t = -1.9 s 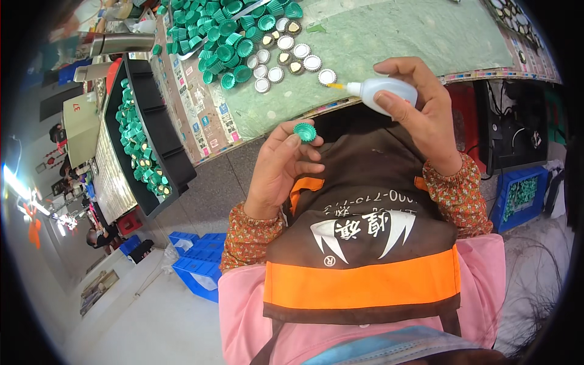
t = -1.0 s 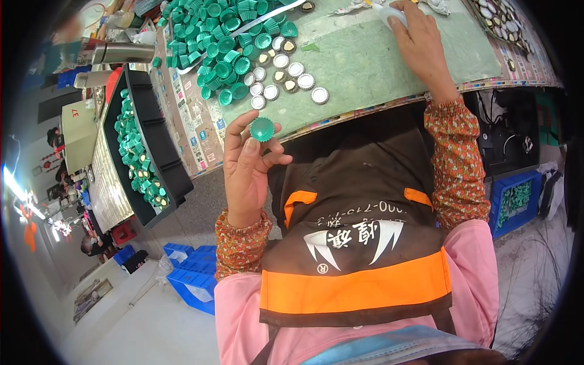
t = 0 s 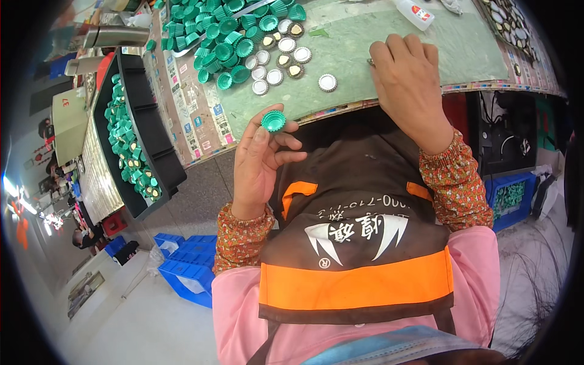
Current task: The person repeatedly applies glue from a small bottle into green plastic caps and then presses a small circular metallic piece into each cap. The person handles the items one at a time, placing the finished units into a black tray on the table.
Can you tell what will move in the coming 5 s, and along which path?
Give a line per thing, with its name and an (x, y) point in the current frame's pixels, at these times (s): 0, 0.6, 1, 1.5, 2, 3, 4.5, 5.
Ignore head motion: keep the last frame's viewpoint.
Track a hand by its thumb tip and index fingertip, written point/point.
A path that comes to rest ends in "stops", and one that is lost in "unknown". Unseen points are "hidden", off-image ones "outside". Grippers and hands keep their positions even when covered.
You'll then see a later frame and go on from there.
white glue bottle with yellow nozzle: (416, 13) (416, 13) (416, 13) (416, 13) (416, 13) (416, 13) (419, 14) (404, 6)
green fluted plastic cap: (274, 120) (286, 123) (294, 123) (303, 131) (308, 135) (315, 139) hidden hidden
round metallic piece: (371, 62) (367, 70) (352, 89) (320, 128) (319, 136) (316, 144) hidden hidden
left hand: (261, 128)/(276, 106) (275, 131)/(286, 106) (277, 127)/(297, 107) (291, 135)/(306, 115) (303, 141)/(309, 117) (311, 142)/(315, 129) (121, 144)/(124, 123) (194, 82)/(186, 78)
right hand: (378, 66)/(380, 58) (379, 73)/(371, 59) (362, 98)/(357, 79) (331, 139)/(327, 119) (328, 143)/(326, 127) (328, 153)/(330, 133) (425, 21)/(432, 6) (404, 15)/(411, 5)

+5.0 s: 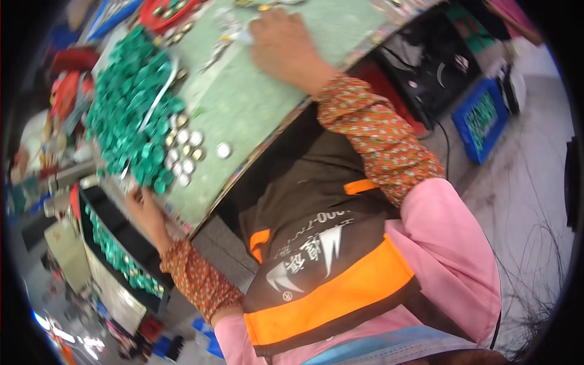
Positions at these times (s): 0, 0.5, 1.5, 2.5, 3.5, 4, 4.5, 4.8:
white glue bottle with yellow nozzle: (248, 37) (232, 100) (217, 179) (237, 217) (240, 211) (242, 188) (249, 119) (260, 64)
green fluted plastic cap: (144, 195) (144, 205) (233, 192) (227, 197) (233, 199) (223, 201) (214, 199) (206, 198)
left hand: (144, 188)/(138, 186) (143, 203)/(140, 195) (224, 203)/(230, 179) (214, 208)/(222, 179) (219, 208)/(231, 191) (223, 210)/(213, 193) (218, 212)/(201, 190) (199, 212)/(193, 188)
right hand: (258, 41)/(259, 28) (216, 122)/(220, 98) (227, 188)/(224, 167) (252, 212)/(244, 198) (250, 204)/(252, 193) (252, 188)/(251, 168) (259, 117)/(251, 98) (264, 66)/(259, 48)

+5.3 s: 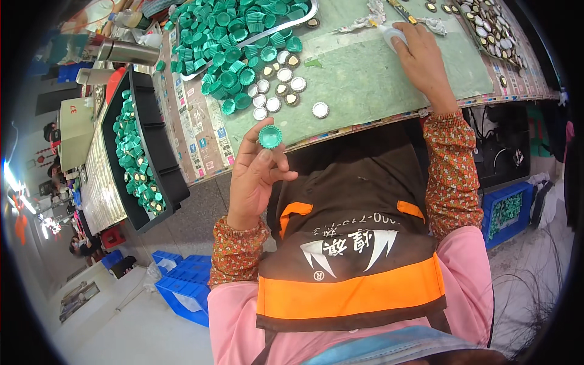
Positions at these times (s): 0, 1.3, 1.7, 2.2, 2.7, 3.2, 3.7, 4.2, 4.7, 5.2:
white glue bottle with yellow nozzle: (395, 36) (396, 56) stops
green fluted plastic cap: (270, 137) (279, 142) (291, 143) (307, 156) (300, 154) (303, 160) (304, 162) (307, 164) stops
round metallic piece: (298, 84) (344, 89) (333, 102) (309, 142) (312, 149) (310, 161) (311, 163) (313, 165) (309, 170) (310, 171)
left hand: (266, 150)/(265, 121) (265, 147)/(276, 120) (277, 150)/(288, 124) (298, 163)/(303, 139) (292, 160)/(303, 141) (299, 166)/(306, 143) (301, 167)/(309, 148) (306, 173)/(309, 150) (306, 169)/(307, 158) (309, 172)/(309, 157)
right hand: (394, 39)/(399, 23) (357, 90)/(356, 75) (343, 113)/(342, 94) (316, 154)/(316, 133) (321, 157)/(319, 139) (321, 169)/(317, 153) (322, 171)/(319, 156) (322, 173)/(319, 159) (317, 177)/(313, 161) (317, 171)/(323, 167)

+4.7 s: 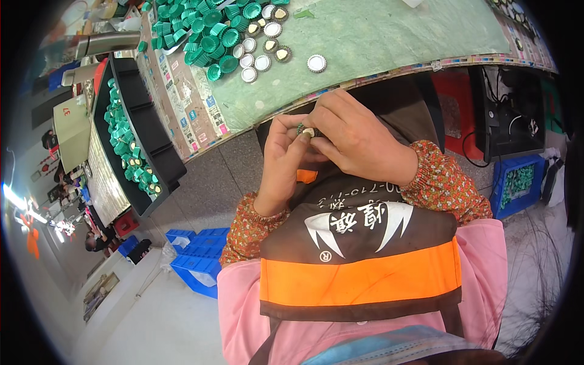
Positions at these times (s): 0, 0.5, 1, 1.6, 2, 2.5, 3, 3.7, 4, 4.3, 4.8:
white glue bottle with yellow nozzle: (412, 3) (412, 3) (412, 3) (412, 3) (412, 3) outside outside (325, 84) (329, 86) (354, 102) (352, 142)
green fluted plastic cap: (214, 72) (214, 72) (214, 72) (214, 72) (214, 72) (214, 72) (218, 74) (307, 115) (309, 121) (295, 111) (295, 114)
left hand: (306, 132)/(306, 119) (310, 135)/(309, 118) (309, 132)/(310, 121) (303, 129)/(304, 120) (299, 127)/(302, 118) (128, 142)/(132, 121) (221, 73)/(209, 74) (287, 110)/(295, 105) (292, 118)/(315, 98) (280, 118)/(304, 97) (283, 122)/(300, 94)
right hand: (319, 140)/(312, 121) (318, 133)/(325, 128) (316, 134)/(324, 128) (316, 130)/(321, 127) (309, 132)/(314, 128) outside outside (312, 107)/(311, 84) (320, 106)/(316, 83) (350, 116)/(345, 84) (342, 145)/(344, 124)

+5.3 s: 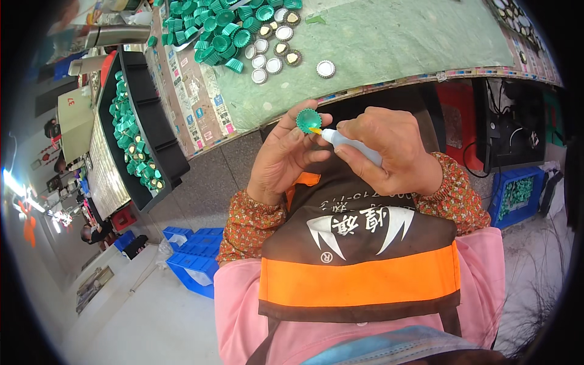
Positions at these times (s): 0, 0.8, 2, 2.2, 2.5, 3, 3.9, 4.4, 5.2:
white glue bottle with yellow nozzle: (354, 148) (358, 147) (415, 17) (415, 2) outside (419, 3) stops
green fluted plastic cap: (308, 120) (312, 122) (281, 102) (268, 97) (260, 97) (267, 103) (282, 107) (292, 110) (304, 120)
round metallic piece: (325, 68) (325, 68) (325, 68) (325, 68) (325, 68) (322, 66) (351, 58) (335, 78) (311, 120)
left hand: (296, 128)/(311, 102) (298, 127)/(315, 107) (287, 118)/(267, 91) (272, 113)/(258, 84) (256, 111)/(258, 84) (262, 113)/(267, 87) (271, 116)/(282, 92) (279, 118)/(296, 92) (295, 126)/(308, 103)
right hand: (344, 150)/(347, 133) (345, 149)/(352, 136) (408, 22)/(409, 6) (408, 6)/outside outside (331, 71)/(327, 62) (358, 66)/(367, 52) (350, 88)/(349, 70) (327, 131)/(314, 108)

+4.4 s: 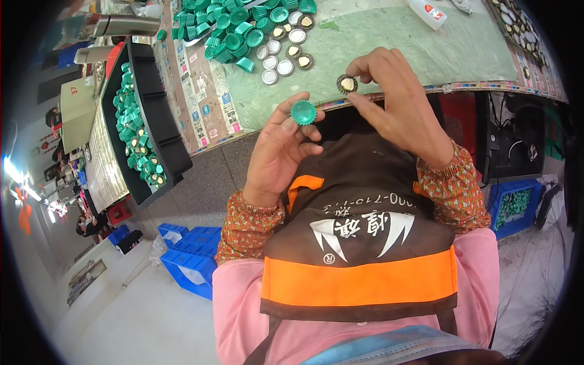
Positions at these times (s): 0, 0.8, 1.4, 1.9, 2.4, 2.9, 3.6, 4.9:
white glue bottle with yellow nozzle: (428, 13) (428, 13) (428, 13) (428, 13) (428, 13) (425, 8) (386, 46) (374, 139)
green fluted plastic cap: (303, 113) (312, 124) (315, 126) (316, 127) (315, 127) hidden hidden hidden
round metallic piece: (347, 84) (321, 124) (322, 129) (317, 133) (316, 131) hidden hidden hidden
green fluted plastic cap: (245, 65) (245, 65) (245, 65) (245, 65) (245, 65) (245, 65) (263, 86) (312, 117)
left hand: (288, 120)/(305, 95) (303, 129)/(317, 107) (314, 134)/(319, 110) (314, 133)/(315, 119) (313, 129)/(315, 118) (148, 116)/(152, 96) (265, 85)/(262, 79) (297, 123)/(317, 99)
right hand: (360, 95)/(360, 78) (334, 135)/(325, 113) (329, 145)/(328, 122) (331, 138)/(337, 126) (327, 134)/(333, 125) (425, 16)/outside (373, 52)/(372, 38) (359, 148)/(366, 121)

